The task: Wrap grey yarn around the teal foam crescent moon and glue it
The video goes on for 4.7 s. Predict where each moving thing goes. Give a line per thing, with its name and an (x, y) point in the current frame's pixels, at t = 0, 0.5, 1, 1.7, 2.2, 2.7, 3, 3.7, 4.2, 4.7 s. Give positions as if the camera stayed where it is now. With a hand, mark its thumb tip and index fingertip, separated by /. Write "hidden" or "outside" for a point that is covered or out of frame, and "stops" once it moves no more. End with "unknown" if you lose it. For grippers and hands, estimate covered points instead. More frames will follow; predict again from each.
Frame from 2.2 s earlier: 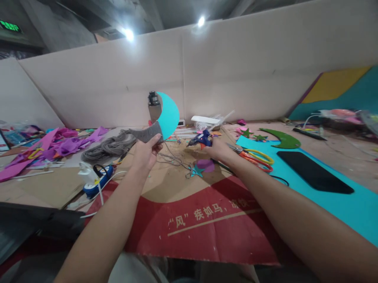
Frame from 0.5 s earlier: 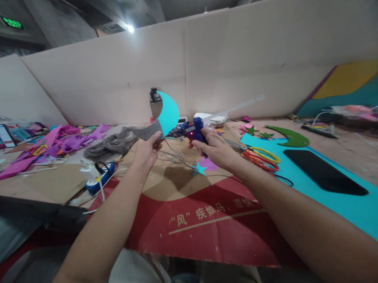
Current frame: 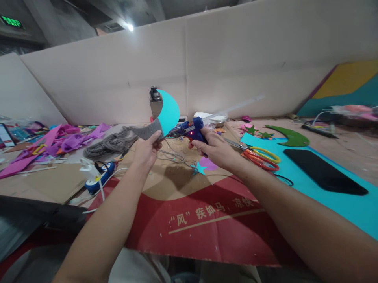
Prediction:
teal foam crescent moon partly wrapped in grey yarn: (165, 123) (165, 122) (166, 122) (166, 122) (166, 122) (168, 122) (169, 122) (171, 126) (173, 130) (175, 132)
blue hot glue gun: (191, 129) (191, 129) (192, 129) (192, 128) (192, 129) (194, 126) (194, 125) (196, 123) (199, 120) (201, 118)
left hand: (163, 132)/(156, 131) (162, 132)/(157, 131) (163, 132)/(156, 130) (163, 132)/(157, 130) (163, 132)/(158, 132) (164, 133)/(159, 132) (165, 133)/(160, 133) (167, 134)/(162, 133) (170, 136)/(164, 132) (171, 138)/(166, 132)
right hand: (193, 140)/(192, 143) (193, 140)/(193, 143) (193, 140)/(192, 143) (193, 140)/(193, 143) (193, 139)/(194, 143) (195, 138)/(194, 141) (196, 137)/(195, 140) (198, 135)/(196, 135) (200, 132)/(200, 135) (201, 130)/(201, 132)

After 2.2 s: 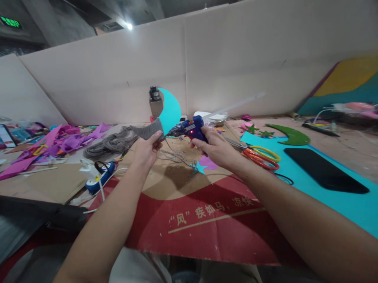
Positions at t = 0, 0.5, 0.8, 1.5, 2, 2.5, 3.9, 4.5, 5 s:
teal foam crescent moon partly wrapped in grey yarn: (165, 122) (168, 122) (168, 122) (170, 126) (172, 129) (175, 132) (175, 132) (171, 130) (167, 123)
blue hot glue gun: (191, 128) (193, 126) (193, 125) (195, 122) (198, 120) (201, 118) (201, 118) (197, 122) (193, 126)
left hand: (162, 132)/(157, 131) (163, 133)/(158, 132) (164, 133)/(159, 133) (167, 134)/(162, 132) (169, 136)/(163, 132) (171, 137)/(166, 132) (170, 137)/(166, 134) (167, 135)/(162, 131) (163, 133)/(158, 130)
right hand: (193, 139)/(193, 142) (195, 138)/(194, 141) (195, 137)/(195, 140) (197, 135)/(196, 135) (199, 132)/(200, 135) (201, 130)/(201, 132) (200, 130)/(200, 133) (197, 134)/(198, 137) (195, 139)/(194, 138)

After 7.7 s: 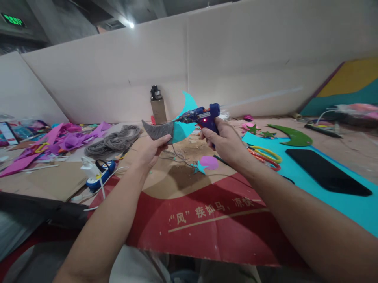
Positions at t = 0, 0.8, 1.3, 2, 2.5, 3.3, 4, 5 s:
teal foam crescent moon partly wrapped in grey yarn: (176, 132) (173, 129) (173, 124) (184, 134) (189, 144) (187, 147) stops
blue hot glue gun: (203, 116) (220, 107) (204, 143) hidden hidden hidden hidden hidden
strand of grey yarn: (177, 156) (177, 156) (177, 156) (180, 154) (192, 137) (194, 140) (195, 142) (198, 149)
left hand: (171, 137)/(167, 131) (167, 135)/(162, 132) (168, 133)/(162, 132) (179, 142)/(174, 138) (184, 147)/(182, 138) (180, 144)/(181, 139) (178, 142)/(180, 140) (171, 137)/(178, 141)
right hand: (203, 129)/(204, 130) (216, 117)/(215, 117) (202, 135)/(204, 133) (192, 140)/(190, 145) (199, 135)/(195, 134) (196, 138)/(196, 145) (194, 140)/(193, 143) (194, 139)/(200, 144)

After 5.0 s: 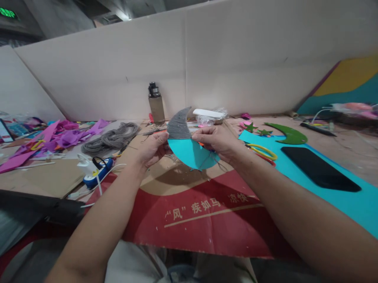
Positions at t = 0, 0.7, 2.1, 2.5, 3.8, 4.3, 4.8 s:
teal foam crescent moon partly wrapped in grey yarn: (183, 145) (183, 147) (180, 151) (180, 149) (149, 132) (150, 136) (152, 142)
strand of grey yarn: (194, 146) (204, 150) (206, 163) (200, 162) (179, 143) (177, 146) (183, 136)
left hand: (168, 134)/(175, 138) (175, 141)/(179, 134) (178, 146)/(178, 137) (175, 143)/(177, 137) (151, 128)/(145, 122) unknown
right hand: (191, 136)/(196, 141) (189, 140)/(195, 143) (185, 144)/(188, 149) (187, 142)/(189, 148) (197, 134)/(197, 139) (213, 121)/(211, 123) (214, 134)/(207, 125)

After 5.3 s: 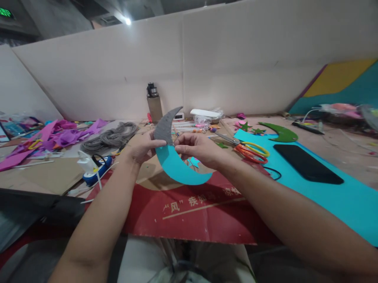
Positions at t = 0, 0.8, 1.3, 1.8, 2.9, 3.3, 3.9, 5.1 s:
teal foam crescent moon partly wrapped in grey yarn: (166, 151) (180, 150) (182, 136) (183, 135) (114, 112) (134, 116) (171, 122) (159, 120)
strand of grey yarn: (179, 147) (180, 153) (192, 164) (182, 152) (173, 149) (179, 158) (180, 183) (180, 183)
left hand: (167, 143)/(168, 137) (176, 143)/(178, 131) (177, 134)/(172, 140) (179, 137)/(175, 141) (118, 119)/(115, 124) unknown
right hand: (174, 148)/(176, 148) (176, 144)/(180, 147) (181, 146)/(178, 148) (182, 143)/(181, 144) (187, 150)/(180, 154) (211, 167)/(208, 160) (180, 141)/(193, 119) (199, 145)/(204, 141)

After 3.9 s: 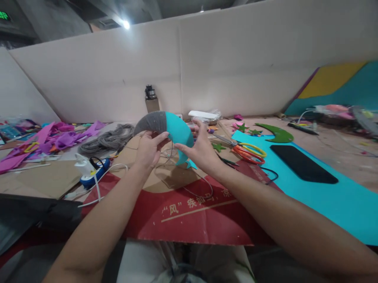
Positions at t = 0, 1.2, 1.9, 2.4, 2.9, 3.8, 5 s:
teal foam crescent moon partly wrapped in grey yarn: (168, 124) (157, 122) (158, 123) (160, 126) (156, 125) (160, 125) (161, 124)
blue hot glue gun: hidden (197, 141) (202, 111) (211, 108) (194, 117) (185, 127) (187, 126)
left hand: (169, 134)/(163, 129) (155, 126)/(152, 128) (155, 127)/(153, 129) (157, 128)/(154, 130) (154, 128)/(151, 131) (157, 128)/(155, 131) (159, 128)/(156, 131)
right hand: (178, 143)/(191, 121) (197, 146)/(202, 143) (204, 124)/(206, 120) (207, 117)/(212, 113) (194, 128)/(196, 124) (187, 138)/(183, 126) (188, 137)/(185, 125)

